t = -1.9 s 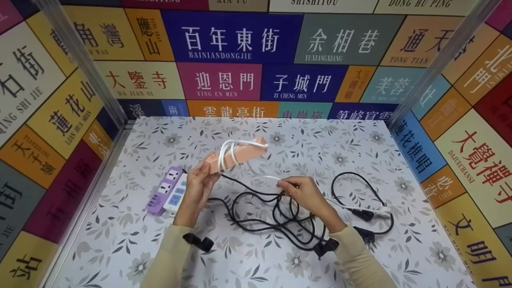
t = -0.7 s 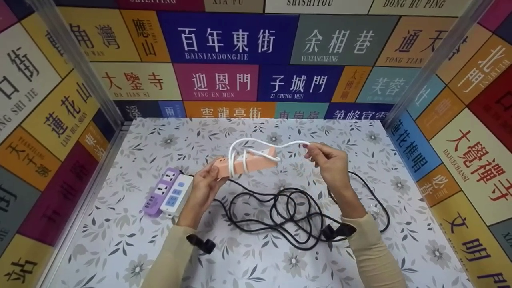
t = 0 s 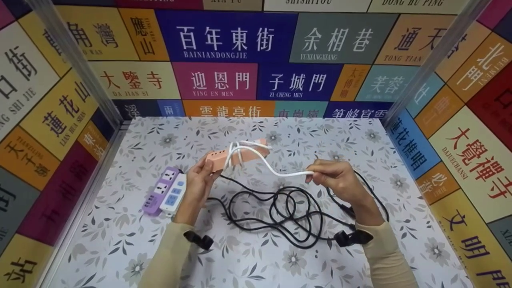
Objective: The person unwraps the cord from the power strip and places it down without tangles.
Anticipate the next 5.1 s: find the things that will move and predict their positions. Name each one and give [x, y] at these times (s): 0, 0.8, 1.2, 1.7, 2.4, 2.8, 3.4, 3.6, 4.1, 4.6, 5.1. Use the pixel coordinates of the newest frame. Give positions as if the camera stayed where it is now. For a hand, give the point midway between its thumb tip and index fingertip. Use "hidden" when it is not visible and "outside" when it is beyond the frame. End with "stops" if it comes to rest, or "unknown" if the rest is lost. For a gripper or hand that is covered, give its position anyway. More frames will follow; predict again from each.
peach power strip: [237, 154] [219, 143] [218, 145] [221, 150] [221, 152] [221, 151] [222, 151] [227, 154] [239, 165] [237, 163] [233, 160]
white power strip cord: [294, 174] [281, 208] [288, 201] [287, 198] [277, 193] [268, 187] [267, 169] [269, 162] [275, 137] [285, 132] [288, 167]
left hand: [217, 152] [201, 147] [200, 148] [202, 150] [200, 151] [202, 151] [205, 150] [208, 151] [218, 159] [217, 158] [212, 155]
right hand: [312, 172] [304, 209] [308, 200] [306, 196] [287, 185] [274, 180] [272, 172] [274, 161] [282, 141] [296, 135] [307, 155]

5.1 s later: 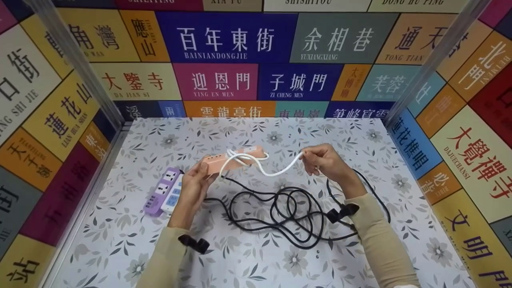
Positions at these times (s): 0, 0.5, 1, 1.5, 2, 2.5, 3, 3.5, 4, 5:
peach power strip: [234, 160] [224, 155] [218, 149] [216, 149] [217, 149] [216, 151] [217, 151] [219, 151] [220, 153] [228, 165]
white power strip cord: [288, 167] [280, 204] [284, 206] [282, 206] [281, 204] [276, 204] [265, 200] [262, 197] [266, 166] [286, 118]
left hand: [213, 156] [205, 155] [199, 149] [196, 150] [196, 151] [196, 152] [196, 151] [198, 151] [200, 151] [209, 158]
right hand: [307, 155] [310, 184] [305, 197] [303, 197] [300, 191] [283, 191] [268, 193] [263, 187] [272, 169] [296, 131]

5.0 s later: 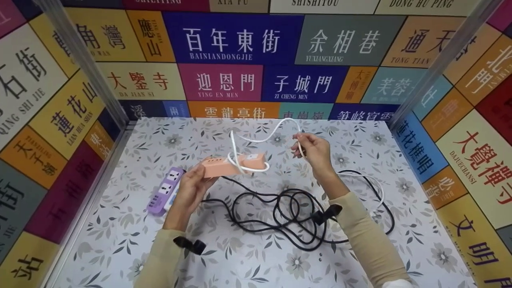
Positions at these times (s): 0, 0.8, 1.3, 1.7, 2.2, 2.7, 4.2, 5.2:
peach power strip: [232, 166] [218, 153] [209, 147] [209, 148] [213, 151] [213, 153] [219, 156] [221, 163]
white power strip cord: [290, 120] [296, 156] [284, 190] [285, 192] [288, 200] [285, 189] [277, 162] [285, 138]
left hand: [213, 158] [197, 154] [188, 151] [189, 150] [193, 153] [193, 153] [198, 156] [200, 160]
right hand: [301, 133] [330, 148] [322, 179] [314, 195] [313, 203] [297, 190] [284, 159] [314, 139]

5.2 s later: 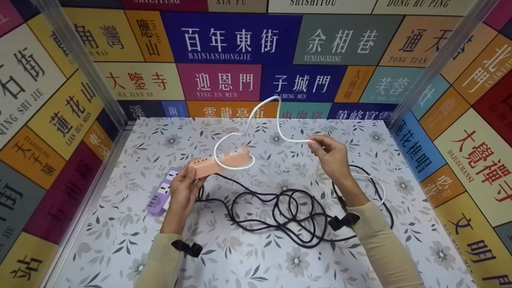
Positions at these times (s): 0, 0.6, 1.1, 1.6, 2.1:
peach power strip: [220, 162] [204, 161] [197, 162] [190, 175] [196, 185]
white power strip cord: [284, 138] [300, 158] [304, 170] [303, 179] [302, 179]
left hand: [199, 159] [184, 161] [177, 162] [178, 180] [188, 188]
right hand: [313, 138] [334, 156] [337, 179] [337, 189] [344, 197]

